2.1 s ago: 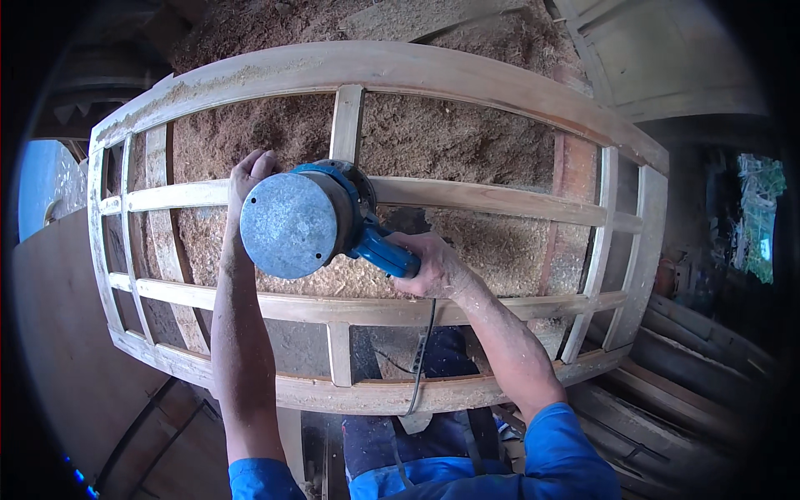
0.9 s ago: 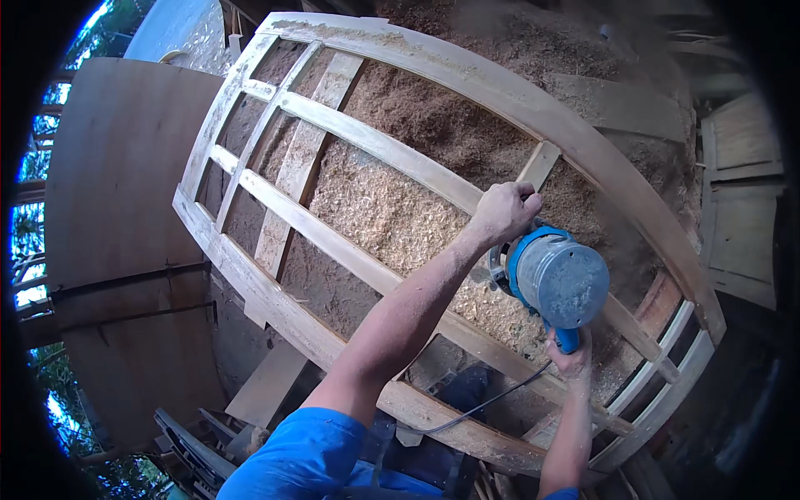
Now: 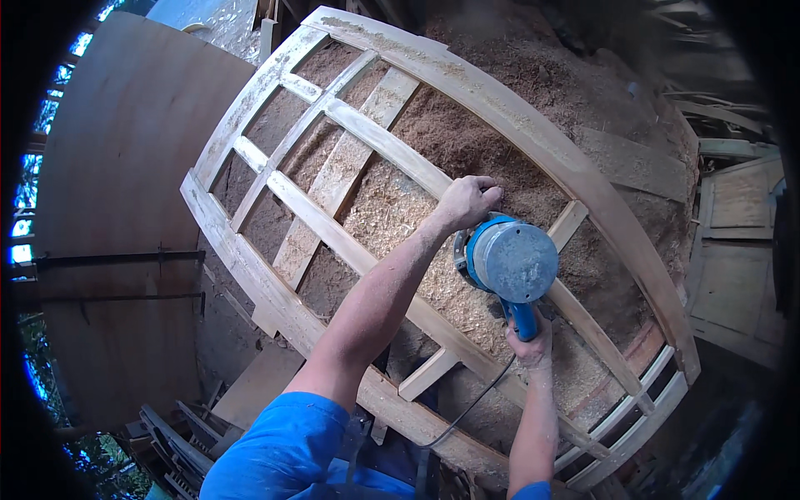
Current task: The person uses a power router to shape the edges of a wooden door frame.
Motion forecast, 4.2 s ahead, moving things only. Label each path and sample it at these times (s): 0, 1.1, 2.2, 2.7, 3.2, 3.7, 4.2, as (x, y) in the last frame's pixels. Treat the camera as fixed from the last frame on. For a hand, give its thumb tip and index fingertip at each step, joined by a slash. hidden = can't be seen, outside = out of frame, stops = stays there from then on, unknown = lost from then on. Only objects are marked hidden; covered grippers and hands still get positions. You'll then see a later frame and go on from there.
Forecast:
blue and silver power router: (508, 260) (453, 215) (493, 251) (522, 278) (558, 316) (502, 257) (456, 217)
left hand: (498, 191)/(492, 190) (440, 146)/(434, 157) (477, 173)/(470, 183) (509, 199)/(500, 209) (550, 238)/(544, 238) (488, 180)/(482, 188) (438, 145)/(435, 154)
right hand: (509, 330)/(516, 320) (466, 288)/(471, 274) (499, 319)/(503, 299) (519, 339)/(526, 325) (537, 370)/(549, 356) (503, 321)/(510, 307) (458, 286)/(465, 272)

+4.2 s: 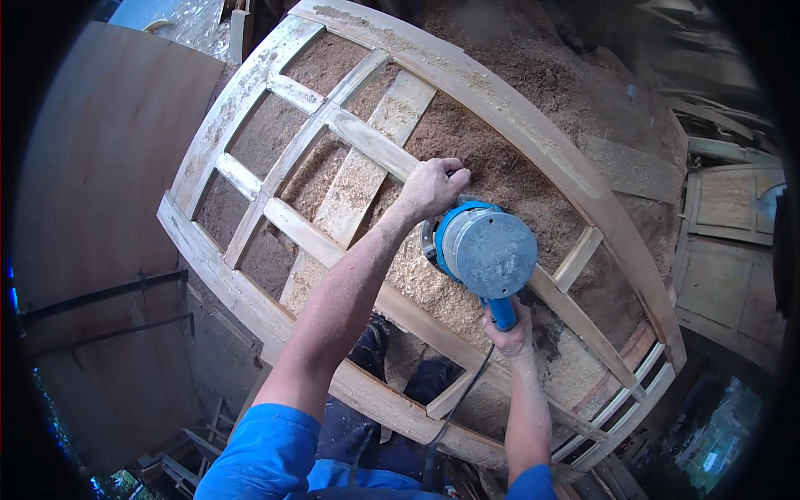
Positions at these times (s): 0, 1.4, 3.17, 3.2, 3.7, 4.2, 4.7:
blue and silver power router: (485, 250) (392, 164) (468, 239) (469, 240) (533, 295) (526, 285) (445, 213)
left hand: (466, 172)/(459, 179) (381, 103)/(381, 115) (454, 164)/(446, 175) (456, 165)/(448, 177) (520, 219)/(508, 228) (516, 208)/(503, 215) (431, 138)/(420, 154)
right hand: (487, 318)/(493, 303) (423, 252)/(427, 232) (491, 314)/(494, 297) (493, 314)/(496, 298) (532, 350)/(536, 336) (523, 345)/(528, 332) (465, 293)/(469, 273)

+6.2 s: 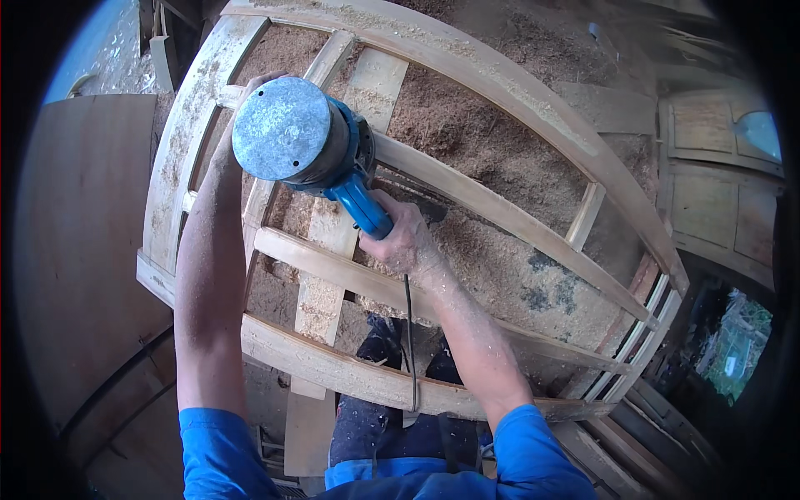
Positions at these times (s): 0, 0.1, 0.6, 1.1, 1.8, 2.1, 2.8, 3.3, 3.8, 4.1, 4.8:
blue and silver power router: (304, 141) (292, 139) (270, 128) (273, 124) (282, 133) (270, 129) (287, 128) (275, 123) (282, 125) (298, 130) (347, 150)
left hand: (289, 73)/(299, 85) (285, 72)/(296, 83) (258, 71)/(271, 72) (259, 56)/(275, 66) (270, 66)/(282, 76) (253, 67)/(267, 69) (263, 61)/(278, 69) (262, 54)/(277, 60) (269, 60)/(281, 70) (281, 63)/(293, 71) (321, 77)/(334, 88)
right hand: (362, 231)/(363, 205) (356, 231)/(352, 199) (329, 221)/(329, 190) (328, 217)/(333, 187) (334, 219)/(336, 189) (317, 212)/(323, 184) (330, 219)/(331, 186) (331, 212)/(327, 180) (341, 217)/(339, 186) (352, 219)/(351, 192) (397, 242)/(399, 215)

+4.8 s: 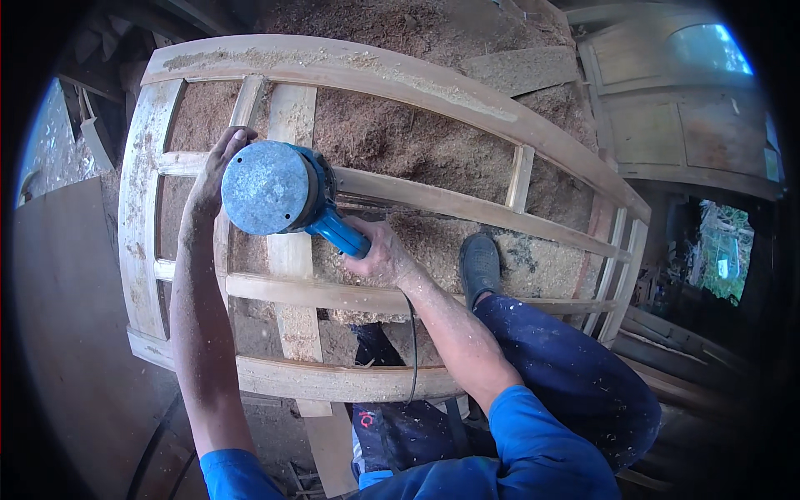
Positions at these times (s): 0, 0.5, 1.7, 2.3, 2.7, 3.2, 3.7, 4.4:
blue and silver power router: (280, 190) (371, 206) (224, 186) (212, 191) (210, 222) (203, 245) (203, 223) (205, 187)
left hand: (241, 131)/(255, 136) (327, 138)/(335, 146) (200, 128)/(211, 131) (189, 135)/(200, 139) (185, 166)/(195, 162) (175, 181)/(187, 184) (174, 164)/(186, 165) (187, 128)/(202, 132)
right hand: (345, 257)/(341, 232) (414, 271)/(410, 241) (292, 252)/(285, 223) (277, 256)/(274, 228) (274, 282)/(269, 256) (267, 300)/(262, 275) (271, 282)/(263, 252) (267, 253)/(264, 226)

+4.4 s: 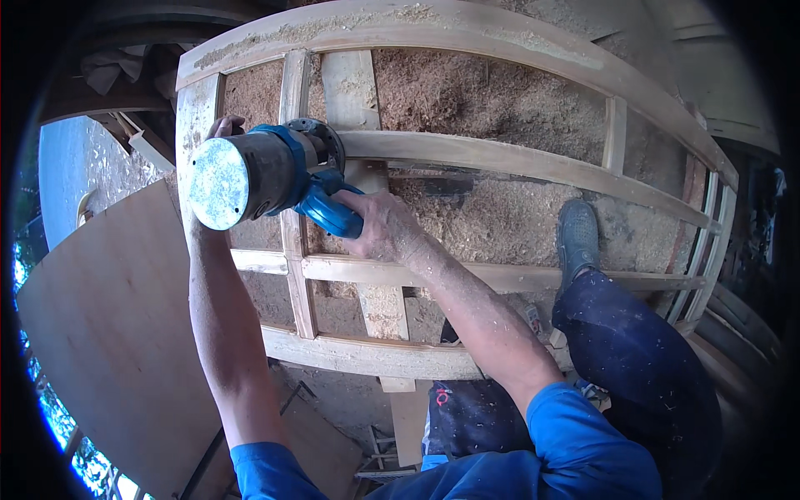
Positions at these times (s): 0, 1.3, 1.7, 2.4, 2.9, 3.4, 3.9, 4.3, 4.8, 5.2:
blue and silver power router: (260, 177) (295, 240) (306, 251) (309, 250) (304, 259) (300, 257) (293, 257) (287, 231) (272, 184) (276, 200)
left hand: (225, 123)/(245, 122) (242, 195)/(257, 195) (248, 219)/(263, 216) (250, 230)/(263, 223) (241, 237)/(257, 231) (244, 232)/(257, 228) (238, 224)/(254, 222) (235, 198)/(252, 198) (227, 142)/(242, 144) (230, 157)/(243, 157)
right hand: (341, 236)/(336, 208) (371, 282)/(360, 265) (379, 287)/(369, 267) (385, 283)/(372, 266) (379, 289)/(365, 268) (376, 290)/(359, 264) (372, 281)/(357, 256) (368, 260)/(356, 232) (361, 228)/(345, 201) (357, 251)/(344, 224)

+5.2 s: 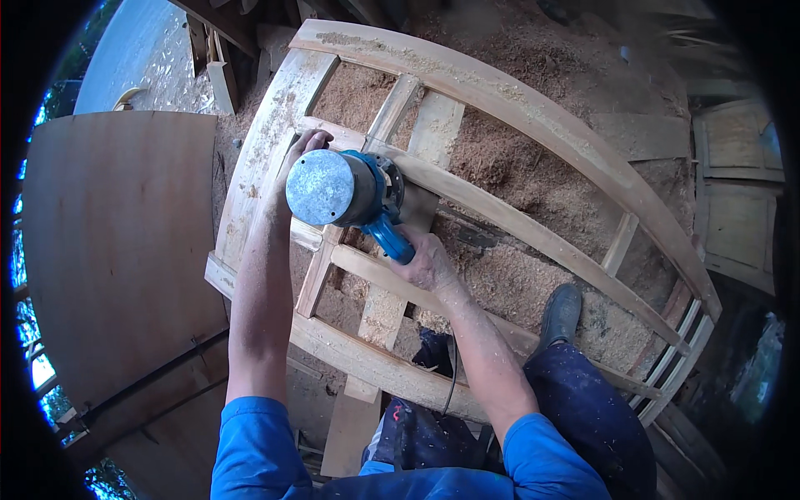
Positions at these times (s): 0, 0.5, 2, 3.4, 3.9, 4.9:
blue and silver power router: (342, 190) (320, 234) (403, 286) (338, 269) (317, 255) (376, 284)
left hand: (319, 136)/(326, 141) (294, 182)/(304, 186) (362, 235)/(369, 237) (294, 231)/(305, 231) (275, 220)/(285, 218) (330, 233)/(344, 235)
right hand: (391, 259)/(389, 234) (382, 290)/(377, 266) (457, 336)/(450, 309) (419, 303)/(404, 283) (396, 291)/(377, 270) (441, 331)/(434, 308)

